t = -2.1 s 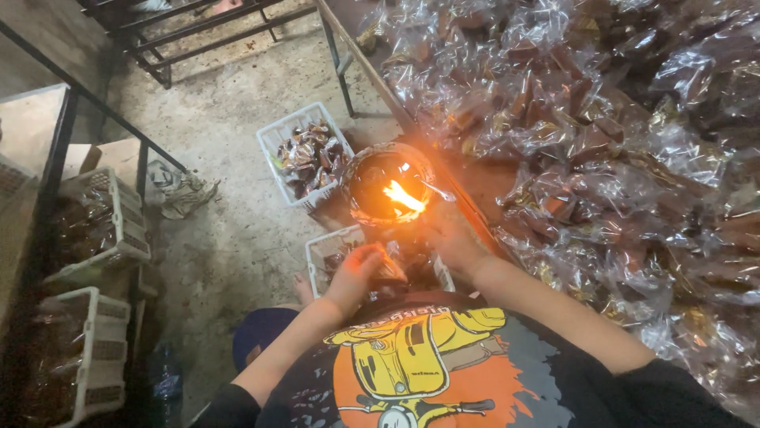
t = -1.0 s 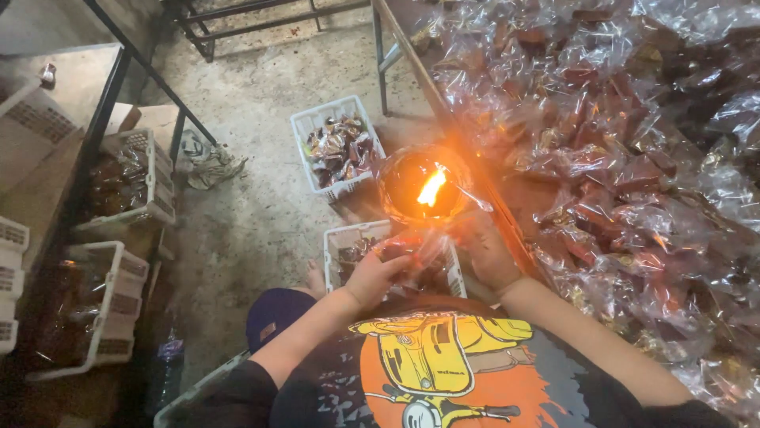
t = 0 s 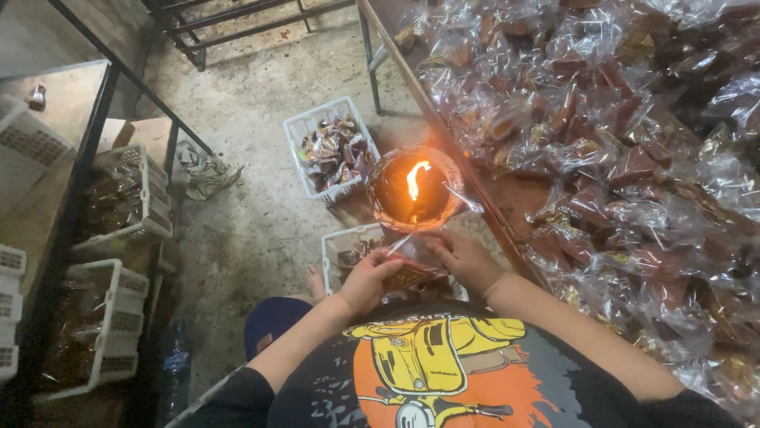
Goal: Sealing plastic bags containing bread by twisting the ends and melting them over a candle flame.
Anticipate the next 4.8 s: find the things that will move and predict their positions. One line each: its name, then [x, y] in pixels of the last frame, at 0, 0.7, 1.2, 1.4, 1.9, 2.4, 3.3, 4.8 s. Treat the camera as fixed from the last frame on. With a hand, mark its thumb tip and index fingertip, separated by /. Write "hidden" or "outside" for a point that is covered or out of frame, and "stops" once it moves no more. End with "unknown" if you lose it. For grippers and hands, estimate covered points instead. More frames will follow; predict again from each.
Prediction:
bread in clear plastic bag: [406, 264] [414, 257] [413, 237] [412, 234] [412, 250] hidden hidden hidden
bread in clear plastic bag: hidden hidden hidden hidden hidden [561, 193] [410, 259] [408, 242]
left hand: [407, 261]/[403, 258] [412, 264]/[405, 242] [417, 234]/[426, 240] [416, 233]/[428, 242] [414, 260]/[404, 237] [390, 257]/[376, 250] [408, 271]/[404, 266] [411, 232]/[420, 243]
right hand: [426, 248]/[423, 235] [428, 245]/[434, 259] [459, 211]/[457, 216] [451, 215]/[448, 216] [421, 251]/[425, 261] [541, 205]/[544, 188] [426, 246]/[435, 242] [458, 219]/[455, 212]

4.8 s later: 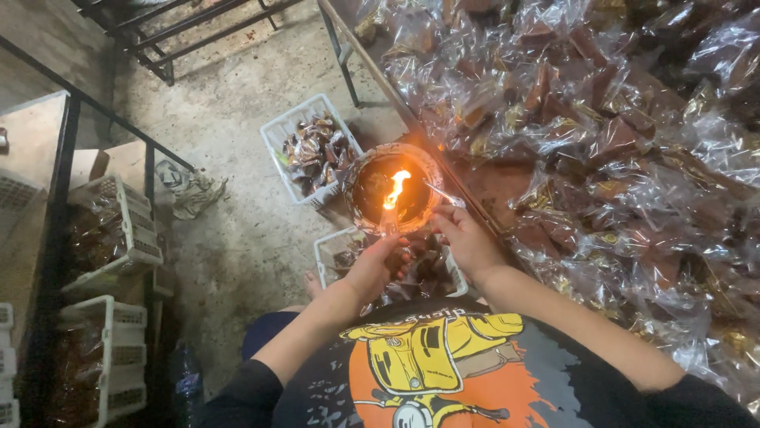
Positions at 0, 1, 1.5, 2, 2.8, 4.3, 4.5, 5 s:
bread in clear plastic bag: [393, 244] [388, 265] hidden hidden hidden hidden hidden hidden
bread in clear plastic bag: hidden hidden hidden [578, 144] [462, 175] [397, 232] [406, 241] [406, 268]
left hand: [395, 234]/[406, 243] [370, 254]/[353, 247] unknown
right hand: [437, 218]/[434, 210] [413, 241]/[415, 251] [415, 238]/[418, 240] [590, 164]/[602, 132] [441, 185]/[457, 188] [422, 222]/[422, 222] [417, 228]/[412, 234] [402, 256]/[413, 260]

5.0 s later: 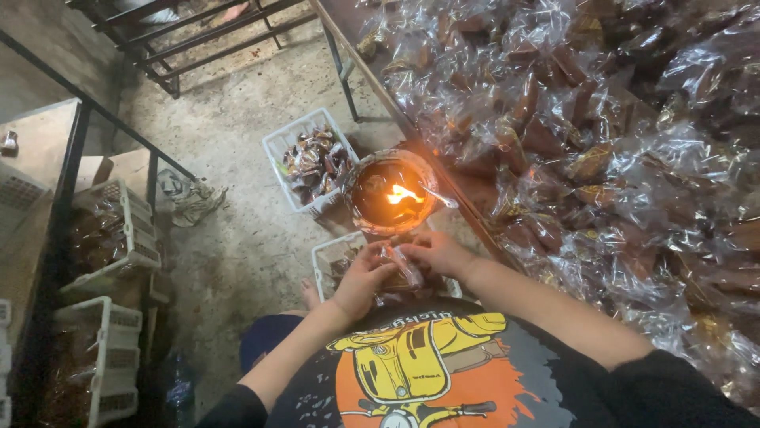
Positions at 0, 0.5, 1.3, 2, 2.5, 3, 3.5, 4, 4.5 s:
bread in clear plastic bag: [511, 199] [501, 198] [393, 253] [391, 256] [400, 258] stops
left hand: [396, 265]/[385, 243] [385, 262]/[376, 250] [396, 268]/[392, 257] [383, 254]/[381, 257] [417, 281]/[408, 270] [414, 278]/[412, 264] [418, 282]/[408, 259] [416, 285]/[412, 273] [418, 279]/[410, 262]
right hand: [399, 249]/[409, 254] [491, 209]/[496, 188] [416, 237]/[415, 213] [407, 251]/[413, 250] [415, 230]/[414, 225] [400, 244]/[394, 241] [399, 253]/[400, 254] [397, 246]/[395, 249] [401, 247]/[405, 249]

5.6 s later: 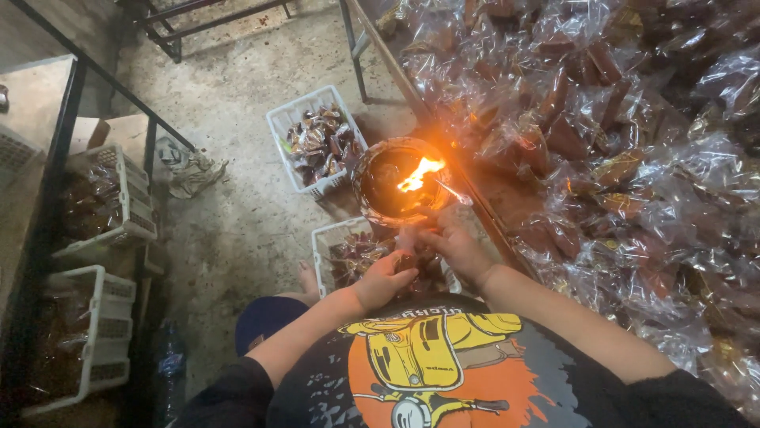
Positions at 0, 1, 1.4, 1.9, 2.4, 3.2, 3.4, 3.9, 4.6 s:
bread in clear plastic bag: [410, 251] [420, 245] [407, 270] hidden hidden hidden hidden hidden hidden
bread in clear plastic bag: hidden hidden hidden [565, 180] [407, 244] [395, 251] stops
left hand: [416, 272]/[419, 264] [423, 262]/[418, 255] [405, 263]/[407, 252] [386, 257]/[379, 253] [397, 264]/[388, 227] [397, 260]/[382, 242] [395, 260]/[382, 244] [401, 268]/[395, 251] [381, 246]/[379, 246]
right hand: [418, 234]/[415, 225] [421, 227]/[418, 235] [413, 245]/[417, 255] [541, 178]/[573, 158] [438, 228]/[432, 237] [416, 242]/[426, 244] [416, 239]/[421, 236] [419, 253]/[410, 215] [419, 246]/[426, 243]

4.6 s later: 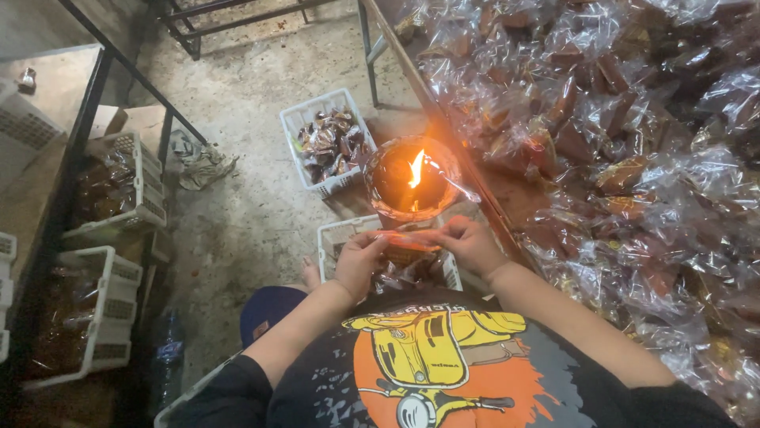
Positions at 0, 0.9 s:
left hand: [391, 238]/[389, 238] [426, 255]/[426, 253]
right hand: [428, 240]/[434, 238] [470, 199]/[464, 196]

